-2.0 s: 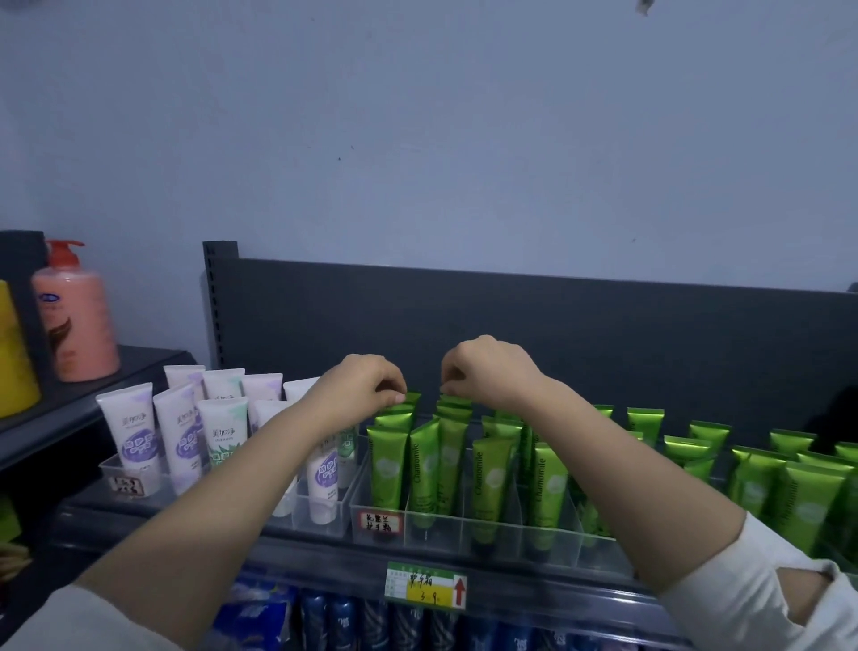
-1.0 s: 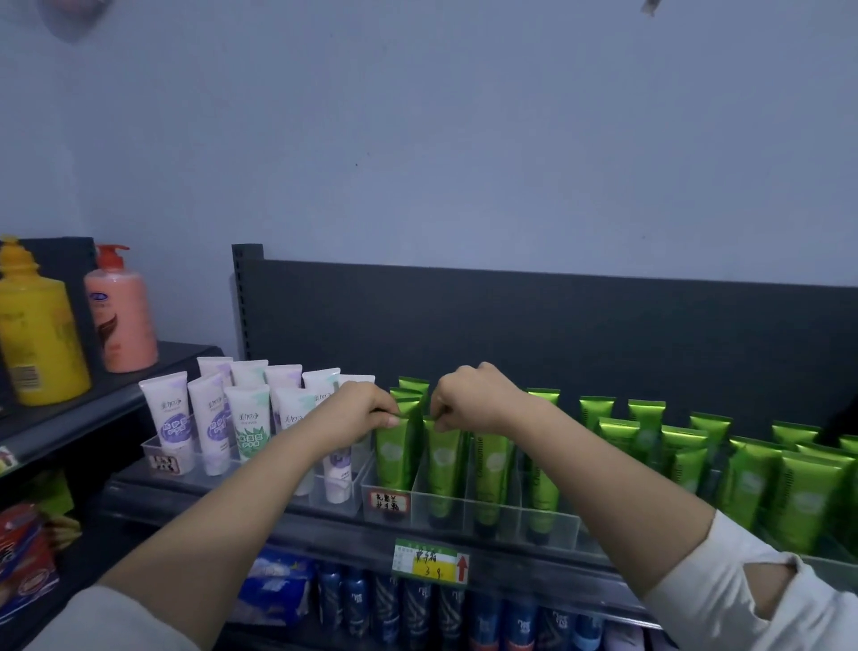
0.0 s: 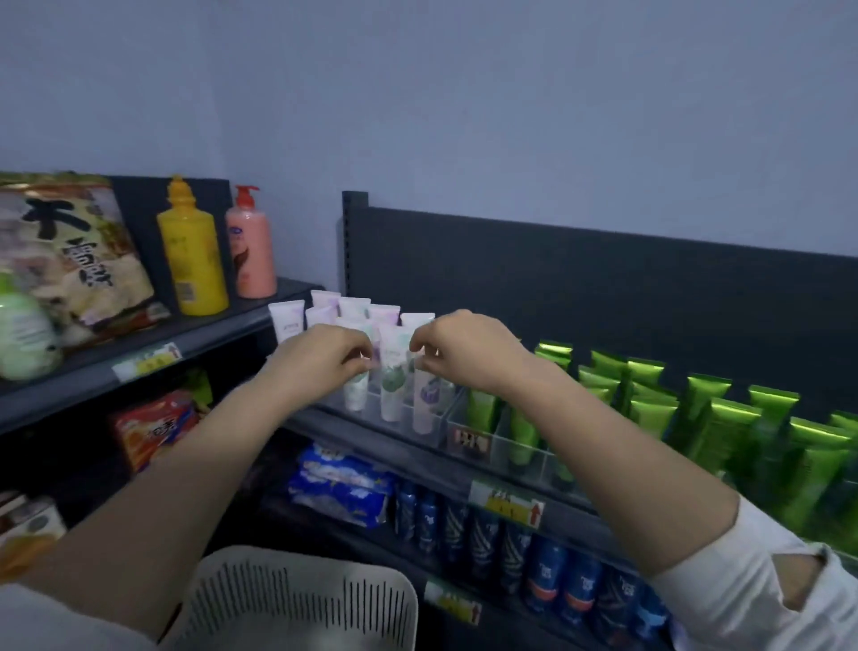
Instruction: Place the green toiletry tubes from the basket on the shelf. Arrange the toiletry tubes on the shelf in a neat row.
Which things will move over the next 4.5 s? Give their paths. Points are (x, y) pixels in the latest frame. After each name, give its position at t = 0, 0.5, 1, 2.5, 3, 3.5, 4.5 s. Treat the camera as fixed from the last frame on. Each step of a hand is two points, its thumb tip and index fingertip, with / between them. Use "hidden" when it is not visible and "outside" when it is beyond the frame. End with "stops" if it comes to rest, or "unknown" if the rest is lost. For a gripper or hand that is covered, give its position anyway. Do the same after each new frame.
green tube with black cap: hidden outside outside outside (299, 560) (383, 459) (717, 294)
green tube with black cap: hidden hidden outside outside (239, 568) (320, 456) (662, 286)
left hand: (372, 357)/(372, 354) (225, 501)/(221, 475) outside/(208, 630) outside (249, 563)/(241, 558) (353, 427)/(354, 416) (636, 247)/(636, 228)
right hand: (415, 351)/(408, 340) (271, 489)/(263, 457) (245, 650)/(238, 630) outside (323, 570)/(321, 560) (400, 438)/(408, 442) (728, 257)/(724, 258)

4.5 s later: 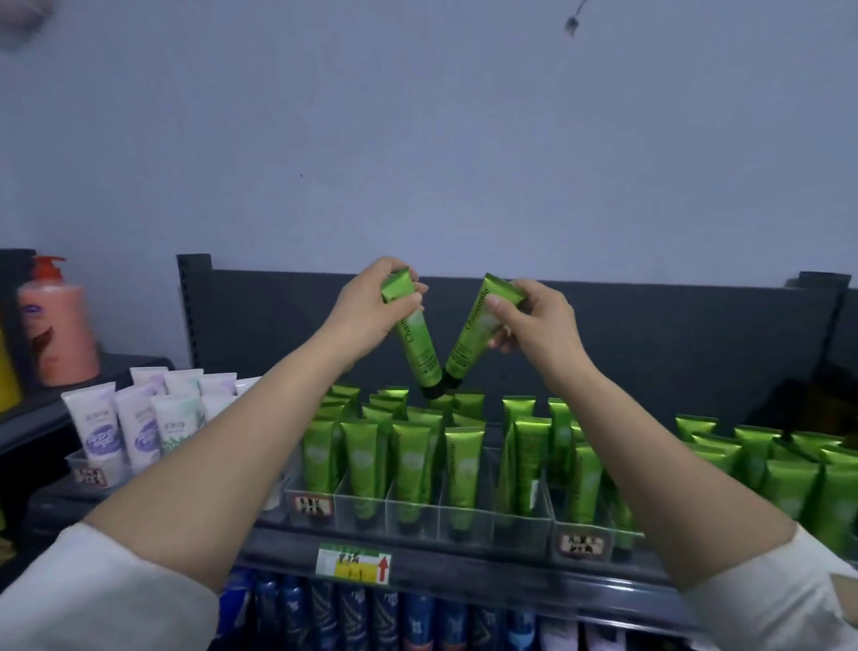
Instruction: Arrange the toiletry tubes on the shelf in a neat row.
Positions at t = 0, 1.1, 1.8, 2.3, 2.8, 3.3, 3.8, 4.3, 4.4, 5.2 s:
green tube with black cap: (414, 332) (410, 345) (465, 343) (461, 402) (465, 397) hidden hidden hidden hidden hidden
left hand: (417, 296)/(415, 279) (422, 327)/(424, 312) (473, 294)/(474, 295) (455, 363)/(458, 368) (447, 376)/(452, 377) (441, 398)/(442, 395) (441, 395)/(443, 392) (437, 399)/(441, 395) (436, 400)/(442, 397) (432, 396)/(429, 394)
right hand: (490, 298)/(489, 298) (444, 401)/(438, 401) (469, 328)/(470, 318) (465, 402)/(468, 404) (479, 413)/(473, 409) (465, 399)/(463, 396) (468, 401)/(467, 397) (461, 404)/(459, 399) (466, 406)/(459, 404) (452, 380)/(448, 381)

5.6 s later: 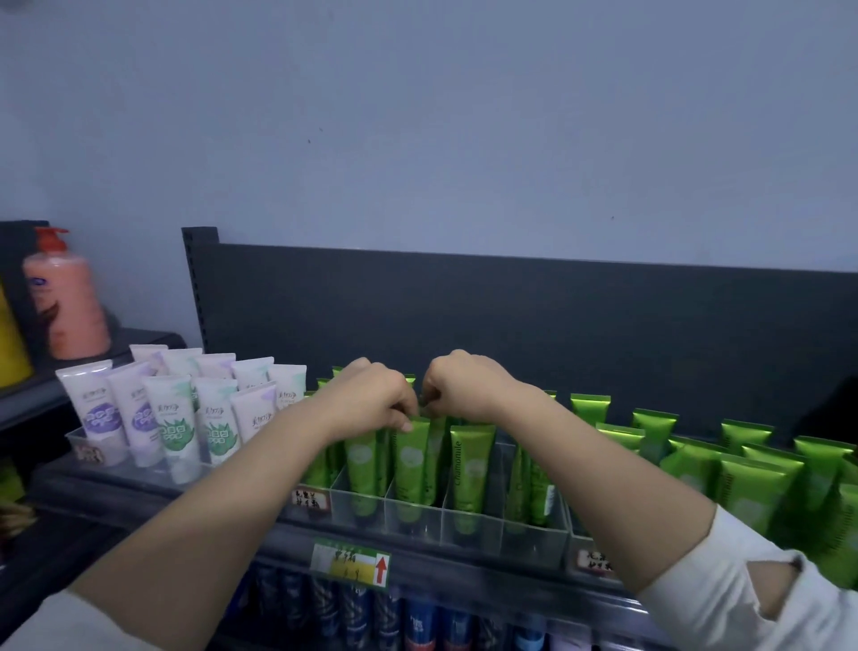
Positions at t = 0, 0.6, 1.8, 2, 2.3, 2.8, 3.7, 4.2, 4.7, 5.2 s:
left hand: (417, 420)/(418, 413) (426, 425)/(431, 411) (482, 426)/(483, 418) (480, 430)/(481, 419) (450, 398)/(452, 392) (332, 395)/(342, 379) (322, 404)/(336, 404) (345, 397)/(356, 392) (476, 411)/(491, 398) (553, 430)/(536, 410)
right hand: (422, 406)/(417, 402) (423, 409)/(422, 406) (485, 417)/(478, 416) (484, 417)/(477, 418) (479, 395)/(474, 392) (383, 390)/(372, 384) (366, 405)/(369, 406) (376, 394)/(378, 394) (516, 401)/(510, 391) (590, 421)/(579, 404)

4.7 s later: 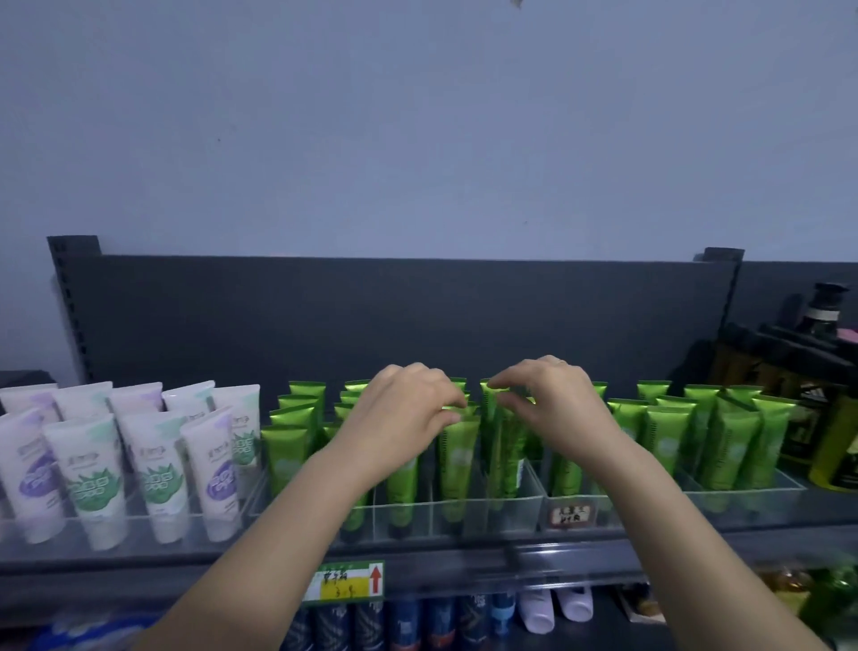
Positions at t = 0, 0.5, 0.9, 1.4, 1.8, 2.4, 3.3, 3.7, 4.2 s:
green tube with black cap: (518, 448) (518, 448) (518, 448) (530, 445) (532, 443) (528, 428) (521, 409) (509, 408) (509, 408)
left hand: (468, 401)/(475, 388) (526, 409)/(506, 394) (506, 402)/(512, 376) (509, 401)/(506, 402) (511, 397)/(506, 408) (519, 406)/(517, 401) (525, 404)/(517, 401) (492, 359)/(492, 359) (486, 367)/(489, 363)
right hand: (494, 388)/(484, 380) (554, 397)/(539, 384) (517, 405)/(512, 401) (519, 391)/(525, 399) (529, 410)/(502, 395) (513, 396)/(511, 407) (514, 390)/(506, 392) (513, 368)/(499, 358) (494, 375)/(488, 372)

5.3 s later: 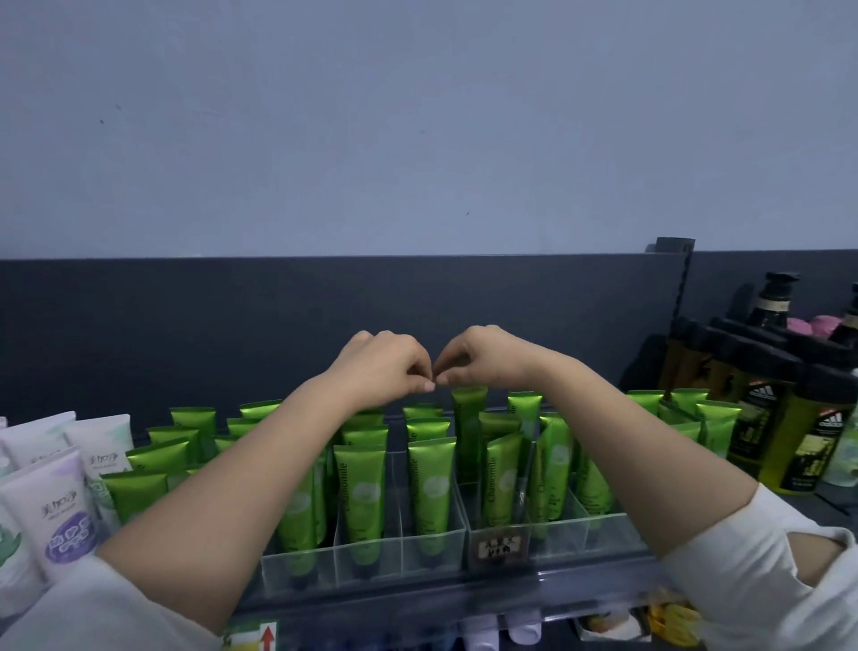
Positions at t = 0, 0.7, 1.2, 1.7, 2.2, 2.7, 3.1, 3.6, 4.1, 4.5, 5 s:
green tube with black cap: (500, 483) (501, 483) (496, 490) (484, 493) (496, 485) (493, 485) (494, 486) stops
left hand: (437, 377)/(433, 378) (519, 433)/(505, 426) (502, 434)/(497, 429) (495, 434)/(489, 430) (508, 424)/(505, 417) (505, 436)/(496, 423) (506, 432)/(490, 429) (477, 390)/(474, 377) (493, 410)/(489, 400) (493, 414)/(487, 406) (549, 379)/(542, 380)
right hand: (435, 379)/(428, 376) (498, 417)/(495, 413) (487, 417)/(463, 406) (502, 425)/(478, 419) (496, 412)/(506, 422) (496, 420)/(498, 428) (490, 411)/(505, 417) (513, 403)/(504, 396) (523, 409)/(516, 403) (532, 411)/(531, 413) (554, 388)/(540, 383)

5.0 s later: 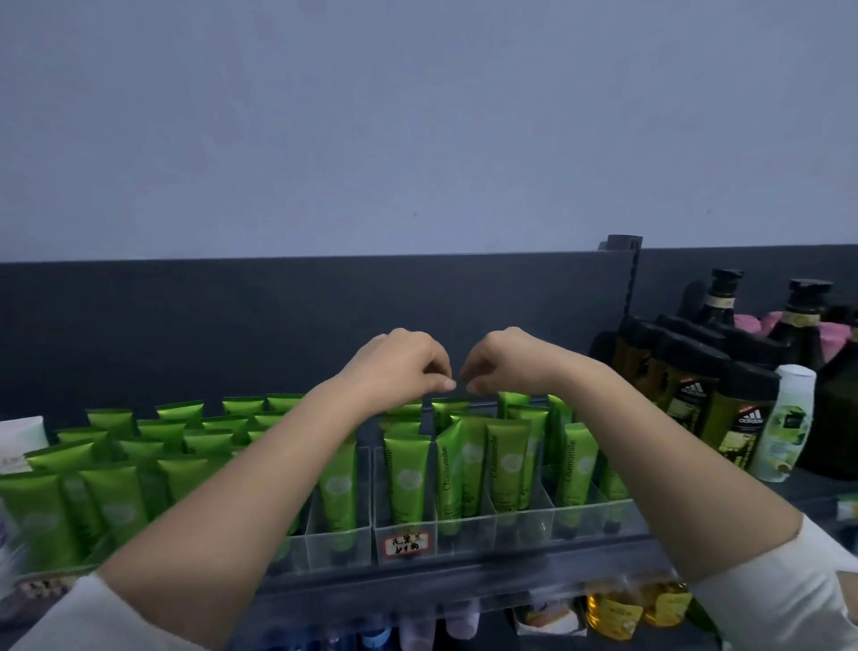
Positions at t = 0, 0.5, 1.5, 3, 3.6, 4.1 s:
green tube with black cap: (449, 478) (455, 481) (460, 483) stops
green tube with black cap: (507, 471) (507, 471) (507, 471) (531, 478) stops
left hand: (455, 379)/(452, 379) (459, 418)/(459, 415) (472, 420)/(469, 411) (482, 426)/(478, 408) (507, 375)/(505, 373) (492, 383)/(493, 376)
right hand: (467, 388)/(457, 382) (480, 409)/(469, 409) (480, 403)/(471, 398) (537, 416)/(529, 415) (536, 375)/(518, 367) (514, 397)/(512, 402)

